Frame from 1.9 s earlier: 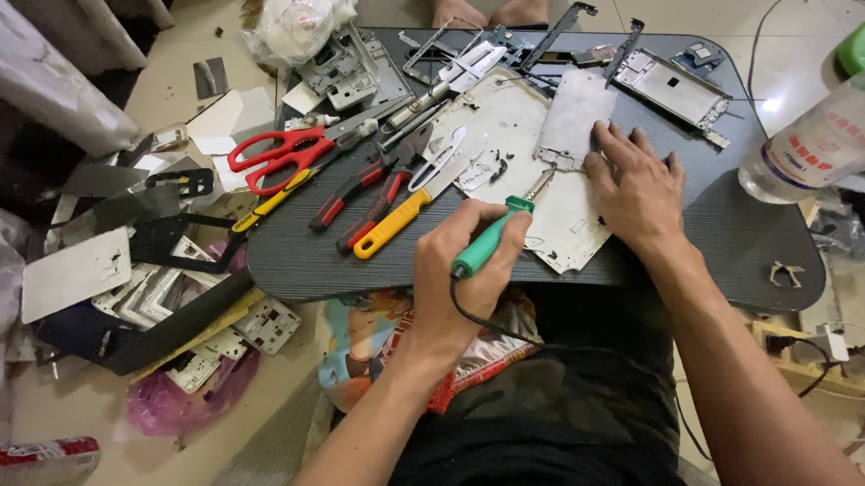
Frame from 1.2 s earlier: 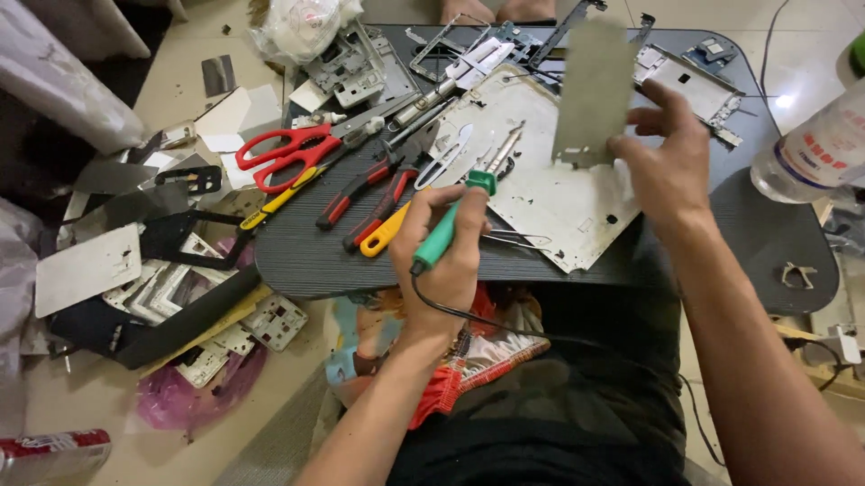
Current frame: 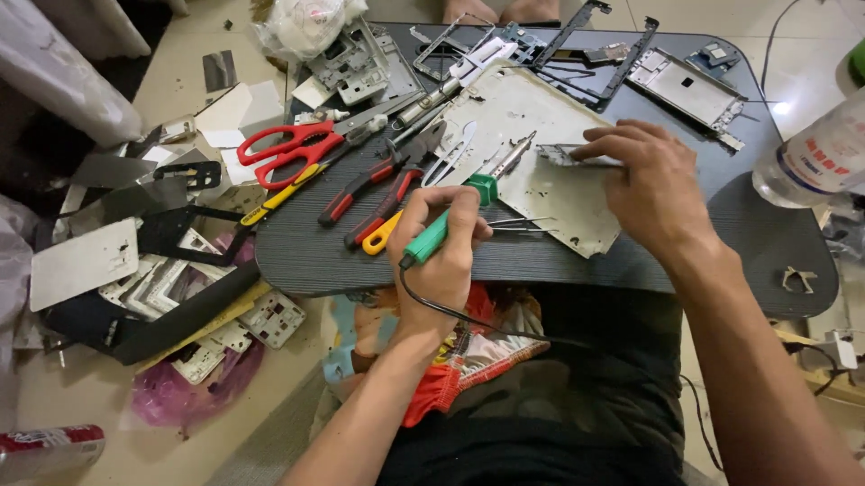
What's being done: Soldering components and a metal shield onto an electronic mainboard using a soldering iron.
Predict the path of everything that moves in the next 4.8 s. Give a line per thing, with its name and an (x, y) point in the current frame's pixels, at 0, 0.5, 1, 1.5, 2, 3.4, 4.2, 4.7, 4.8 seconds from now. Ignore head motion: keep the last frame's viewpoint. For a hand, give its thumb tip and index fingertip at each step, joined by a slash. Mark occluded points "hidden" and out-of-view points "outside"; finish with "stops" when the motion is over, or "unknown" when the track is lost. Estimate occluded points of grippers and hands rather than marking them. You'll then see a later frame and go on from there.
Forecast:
green-handled soldering iron: (464, 207) (485, 218) (487, 226) (479, 220) (480, 222) (474, 220) (480, 224) (487, 231) (487, 231)
silver metal phone plate: (584, 157) (605, 156) (605, 155) (598, 150) stops
left hand: (469, 197)/(475, 200) (487, 211)/(494, 217) (483, 210)/(494, 226) (474, 208)/(486, 221) (473, 206)/(483, 225) (466, 203)/(479, 226) (475, 204)/(484, 232) (489, 212)/(493, 239) (489, 216)/(488, 239)
right hand: (620, 172)/(574, 150) (614, 161)/(607, 151) (606, 153)/(617, 129) (628, 164)/(627, 130) (611, 166)/(624, 130) stops

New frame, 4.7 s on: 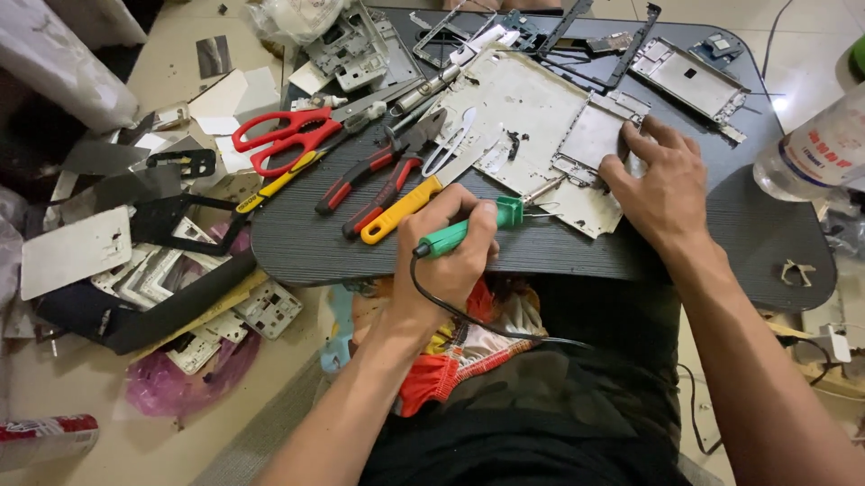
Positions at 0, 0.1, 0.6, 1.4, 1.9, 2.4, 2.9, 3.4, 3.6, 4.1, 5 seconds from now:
green-handled soldering iron: (489, 220) (489, 220) (467, 195) (486, 209) (494, 213) (533, 188) (615, 173) (718, 136) (715, 141) stops
silver metal phone plate: (599, 139) (599, 139) (603, 138) (602, 141) (602, 141) (605, 107) (605, 107) (605, 107) (605, 107) (586, 111) (603, 137)
thin metal tweezers: (528, 216) (528, 216) (528, 216) (528, 216) (528, 216) (528, 216) (528, 216) (528, 216) (538, 204) (504, 185) (458, 164)
left hand: (492, 200)/(495, 228) (492, 204)/(491, 228) (460, 180)/(469, 198) (484, 198)/(492, 210) (496, 203)/(501, 221) (548, 201)/(539, 189) (595, 209)/(615, 158) (524, 205)/(531, 187) (529, 231)/(517, 208) (501, 204)/(500, 198) (471, 168)/(475, 182)
right hand: (609, 160)/(621, 122) (611, 157)/(622, 125) (616, 142)/(636, 125) (619, 151)/(641, 124) (617, 151)/(638, 126) (693, 127)/(687, 134) (622, 157)/(588, 184) (713, 139)/(734, 140) (700, 150)/(740, 142) (606, 139)/(586, 117) (605, 147)/(596, 129)

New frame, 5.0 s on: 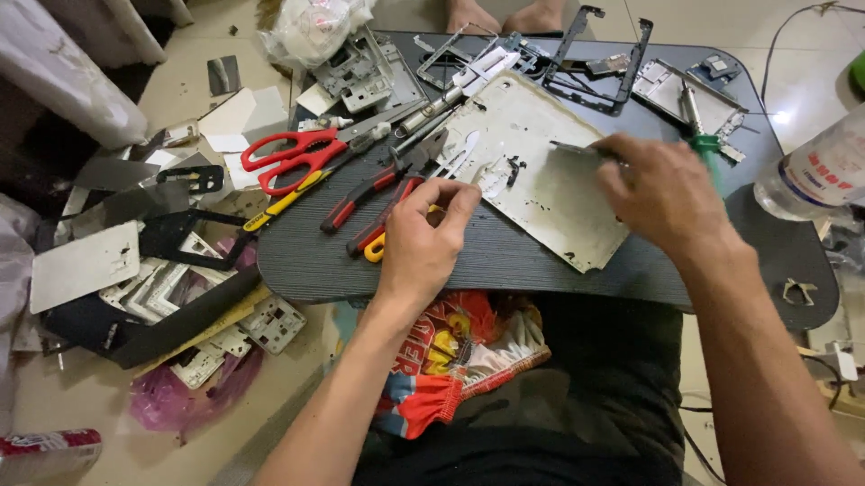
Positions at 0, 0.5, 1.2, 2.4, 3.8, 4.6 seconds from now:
silver metal phone plate: (601, 162) (597, 199) (607, 209) stops
thin metal tweezers: (459, 193) (483, 208) hidden hidden hidden hidden
left hand: (473, 190)/(477, 203) (507, 202)/(490, 220) (520, 203)/(504, 224) (523, 208)/(503, 222) (522, 205)/(504, 223) (526, 213)/(507, 226)
right hand: (605, 168)/(596, 149) (566, 180)/(586, 178) (552, 187)/(570, 186) stops

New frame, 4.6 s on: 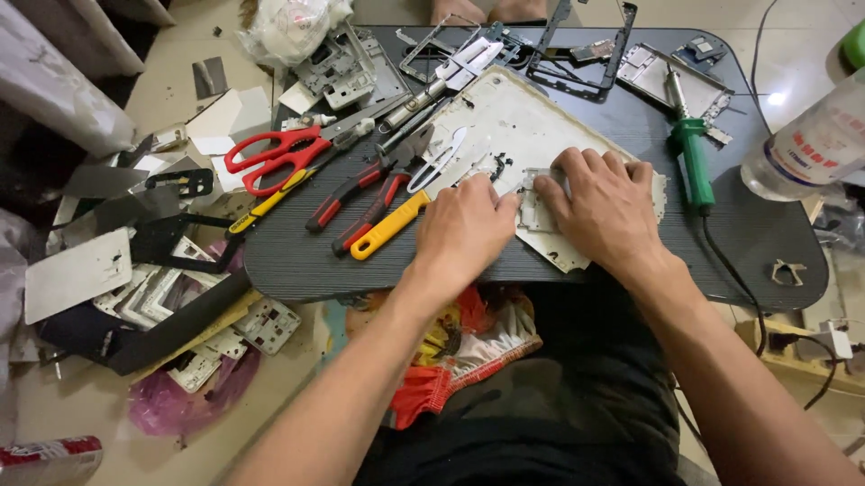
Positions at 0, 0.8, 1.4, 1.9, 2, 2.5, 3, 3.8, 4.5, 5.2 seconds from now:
left hand: (510, 203)/(493, 217) (513, 201)/(497, 214) (523, 209)/(499, 217) (512, 191)/(495, 202) (510, 191)/(491, 199) (517, 184)/(502, 194) (510, 195)/(491, 206) (507, 185)/(494, 202) (516, 199)/(499, 209) (513, 197)/(492, 210)
right hand: (539, 178)/(559, 174) (540, 175)/(557, 175) (538, 177)/(557, 177) (536, 170)/(562, 176) (538, 168)/(561, 176) (540, 166)/(566, 182) (535, 176)/(566, 191) stops

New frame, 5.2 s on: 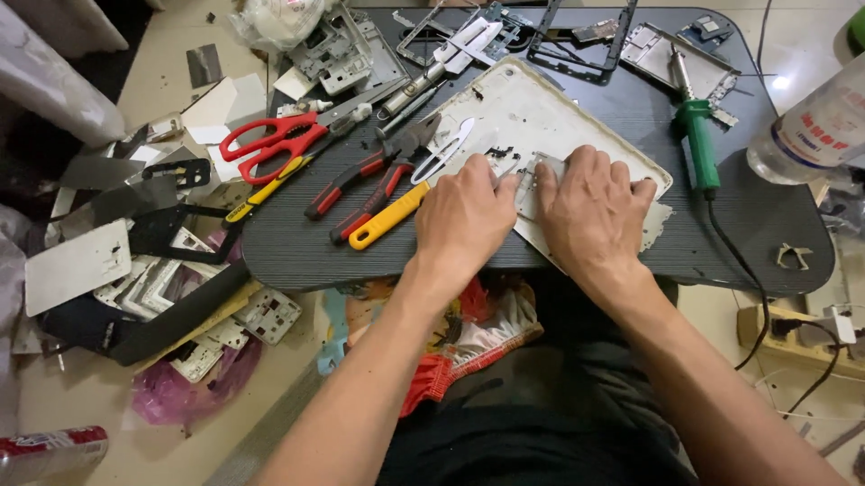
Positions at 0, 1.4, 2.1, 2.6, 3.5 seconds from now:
left hand: (513, 182)/(492, 196) (508, 177)/(492, 194) (504, 183)/(486, 208) (508, 179)/(485, 200) (503, 178)/(478, 209)

